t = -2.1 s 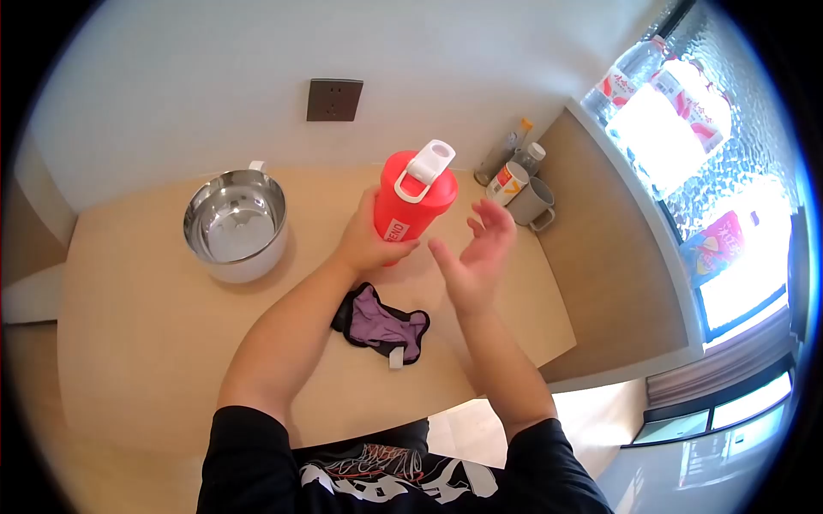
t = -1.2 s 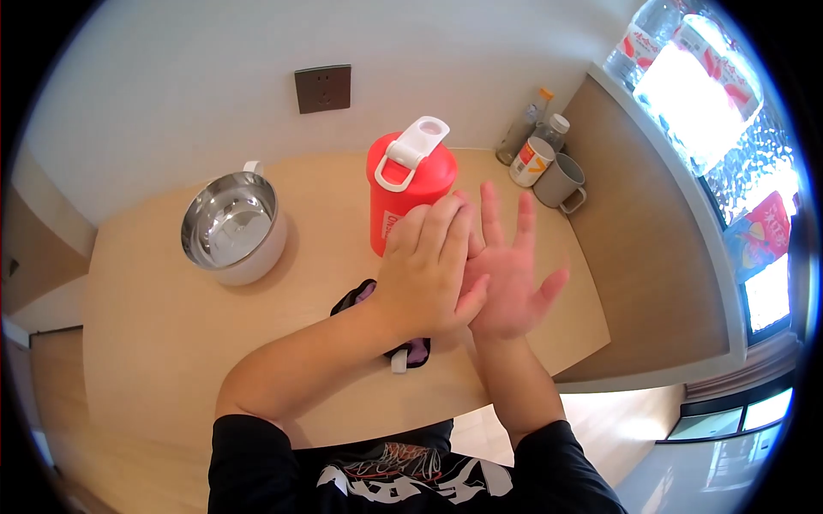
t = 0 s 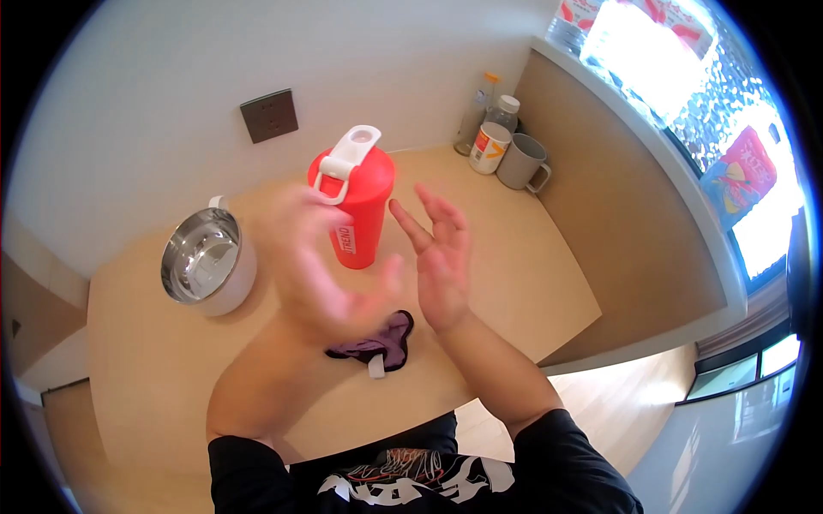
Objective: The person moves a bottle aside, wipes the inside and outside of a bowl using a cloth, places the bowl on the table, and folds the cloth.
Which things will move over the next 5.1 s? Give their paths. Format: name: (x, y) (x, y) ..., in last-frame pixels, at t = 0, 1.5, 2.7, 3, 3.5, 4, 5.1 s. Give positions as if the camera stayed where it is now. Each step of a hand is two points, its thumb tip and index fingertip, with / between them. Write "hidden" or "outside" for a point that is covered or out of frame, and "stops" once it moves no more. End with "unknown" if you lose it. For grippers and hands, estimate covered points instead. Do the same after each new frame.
red shaker bottle with white cap: (354, 203) (477, 178) (456, 118) (456, 118) (456, 117) (467, 120) (463, 126)
left hand: (387, 249)/(342, 209) (383, 244)/(359, 198) (385, 240)/(372, 223) (384, 236)/(369, 218) stops
right hand: (421, 258)/(440, 190) (448, 204)/(478, 178) (436, 149)/(443, 153) (437, 151)/(461, 149) (432, 143)/(472, 134) (442, 147)/(478, 150) (488, 160)/(498, 169)

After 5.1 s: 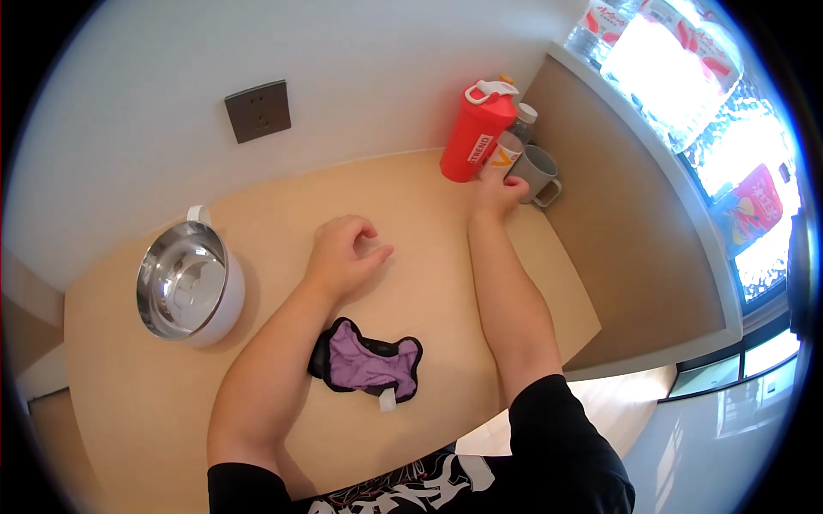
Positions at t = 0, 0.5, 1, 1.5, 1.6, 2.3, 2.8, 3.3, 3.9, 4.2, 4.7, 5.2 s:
white steel-lined bowl with handle: (190, 281) (190, 281) (190, 281) (190, 281) (190, 281) (190, 282) (214, 326) (218, 343) (240, 363) (240, 372) (223, 375) (214, 369)
purple and black cloth: (368, 362) (368, 362) (368, 362) (368, 362) (368, 362) (341, 358) (289, 285) (275, 280) (301, 297) (305, 307) (260, 396) (266, 340)
left hand: (386, 251)/(369, 237) (385, 251)/(369, 239) (382, 249)/(367, 237) (427, 318)/(416, 281) (371, 371)/(342, 324) (205, 345)/(133, 280) (149, 376)/(161, 299) (150, 391)/(164, 307) (225, 449)/(172, 321) (200, 442)/(187, 323) (179, 435)/(189, 330) (173, 425)/(190, 332)
right hand: (497, 170)/(506, 180) (514, 176)/(527, 184) (512, 187)/(524, 192) (445, 305)/(454, 261) (443, 335)/(450, 289) (350, 401)/(333, 368) (263, 300)/(269, 277) (247, 301)/(238, 287) (302, 317)/(284, 300) (289, 329)/(293, 304) (258, 438)/(238, 437) (251, 387)/(251, 382)

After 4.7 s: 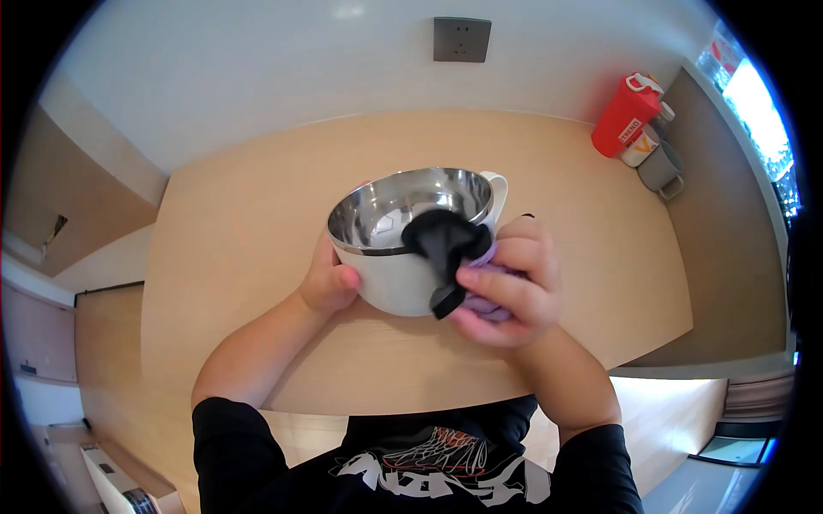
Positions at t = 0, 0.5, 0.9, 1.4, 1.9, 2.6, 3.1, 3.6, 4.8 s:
white steel-lined bowl with handle: (405, 239) (393, 233) (398, 235) (396, 240) (395, 229) (403, 226) (406, 213) (420, 239) (442, 235)
purple and black cloth: (457, 260) (476, 209) (462, 213) (475, 192) (469, 187) (489, 196) (411, 259) (501, 180) (508, 171)
left hand: (351, 277)/(382, 186) (344, 266)/(379, 190) (339, 260)/(387, 195) (345, 269)/(377, 185) (353, 259)/(374, 181) (361, 256)/(367, 183) (373, 241)/(360, 180) (376, 301)/(365, 185) (408, 297)/(375, 257)
right hand: (453, 297)/(467, 271) (468, 239)/(485, 224) (471, 241)/(485, 219) (481, 229)/(492, 205) (476, 230)/(481, 203) (484, 214)/(494, 191) (408, 302)/(385, 295) (499, 195)/(504, 176) (515, 179)/(514, 160)

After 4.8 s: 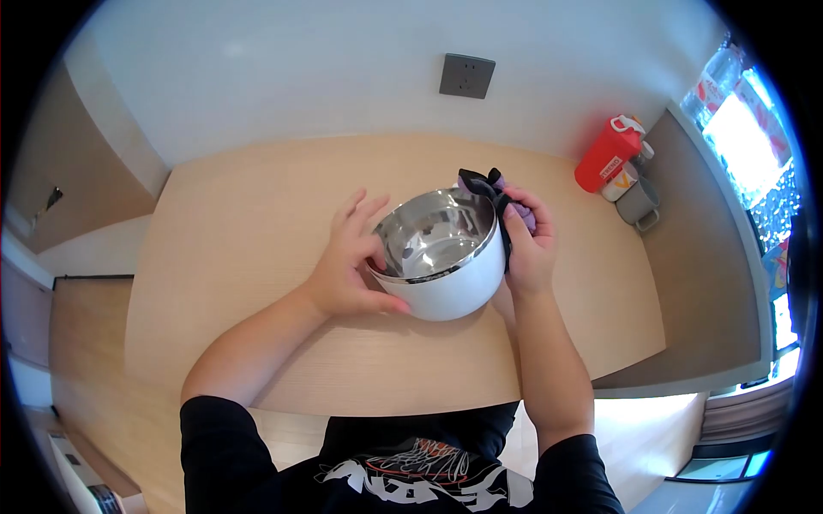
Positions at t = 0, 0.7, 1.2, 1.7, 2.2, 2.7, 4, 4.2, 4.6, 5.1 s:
white steel-lined bowl with handle: (437, 253) (414, 245) (427, 212) (431, 234) (432, 181) (428, 177) (444, 233) (446, 201) (440, 231) (435, 240)
purple and black cloth: (499, 200) (411, 188) (412, 251) (424, 166) (388, 212) (398, 215) (428, 158) (422, 233) (437, 154) (439, 171)
left hand: (403, 307)/(376, 269) (408, 298)/(410, 277) (413, 292)/(416, 267) (413, 298)/(424, 289) (408, 293)/(413, 287) (409, 261)/(411, 247) (424, 279)/(433, 276) (416, 265)/(427, 249) (435, 310)/(434, 248) (426, 311)/(430, 258)
right hand: (506, 207)/(506, 190) (426, 195)/(417, 175) (395, 295)/(368, 285) (427, 170)/(424, 157) (413, 240)/(392, 226) (408, 263)/(382, 247) (433, 169)/(428, 153) (412, 275)/(393, 266) (437, 164)/(428, 146) (442, 181)/(432, 158)

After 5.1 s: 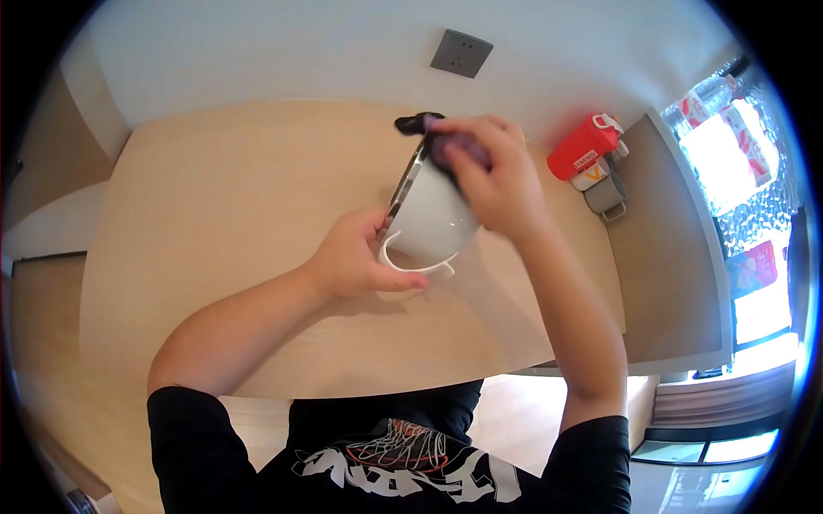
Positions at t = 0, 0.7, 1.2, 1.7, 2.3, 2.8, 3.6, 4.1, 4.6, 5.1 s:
white steel-lined bowl with handle: (431, 212) (425, 235) (434, 221) (444, 229) (460, 194) (450, 222) (420, 221) (416, 238) (408, 233) (409, 258)
purple and black cloth: (444, 141) (421, 176) (461, 153) (461, 156) (409, 227) (494, 186) (455, 253) (484, 244) (472, 237) (489, 259)
left hand: (421, 286)/(422, 231) (417, 299)/(423, 232) (403, 305)/(410, 245) (414, 307)/(424, 249) (421, 300)/(433, 243) (423, 327)/(435, 246) (413, 233)/(423, 205) (417, 268)/(424, 207) (426, 256)/(430, 210) (429, 284)/(439, 233)
right hand: (446, 153)/(438, 127) (447, 191)/(432, 174) (468, 169)/(461, 155) (457, 153)/(449, 140) (431, 261)/(416, 237) (499, 174)/(486, 166) (439, 275)/(442, 228) (480, 256)/(479, 216) (464, 284)/(469, 208) (480, 293)/(480, 210)

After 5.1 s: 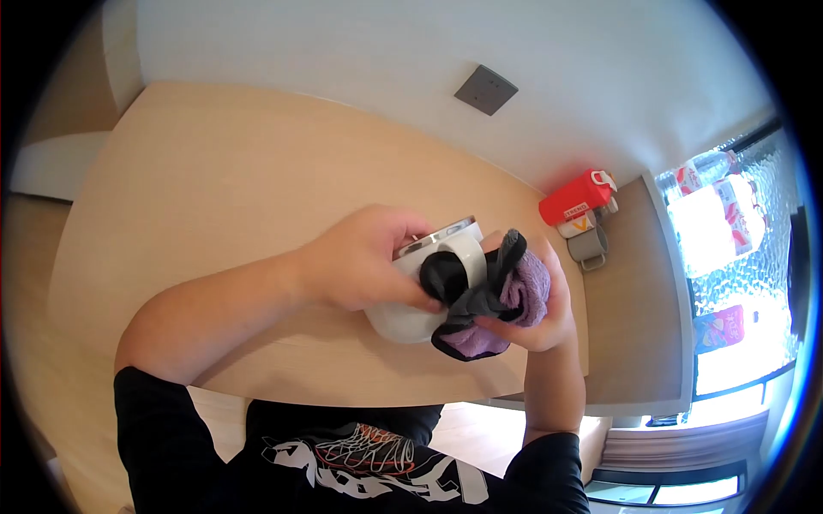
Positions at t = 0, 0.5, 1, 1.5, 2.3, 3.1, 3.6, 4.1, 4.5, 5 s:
white steel-lined bowl with handle: (418, 280) (438, 276) (420, 256) (431, 265) (424, 254) (456, 243) (434, 255) (436, 236) (443, 212) (444, 241)
purple and black cloth: (492, 293) (518, 293) (483, 299) (505, 306) (502, 287) (551, 275) (460, 199) (479, 196) (449, 235) (480, 181)
left hand: (436, 307)/(448, 261) (426, 317)/(394, 275) (393, 330)/(366, 300) (396, 312)/(366, 267) (402, 311)/(368, 268) (423, 272)/(428, 254) (408, 283)/(422, 266) (412, 296)/(428, 274) (408, 279)/(422, 265) (391, 298)/(397, 290)
right hand: (477, 322)/(493, 248) (524, 299)/(523, 273) (481, 302)/(482, 263) (488, 332)/(496, 282) (501, 298)/(496, 268) (529, 268)/(568, 251) (448, 222)/(462, 181) (474, 204)/(479, 170) (419, 282)/(415, 256) (473, 183)/(466, 171)

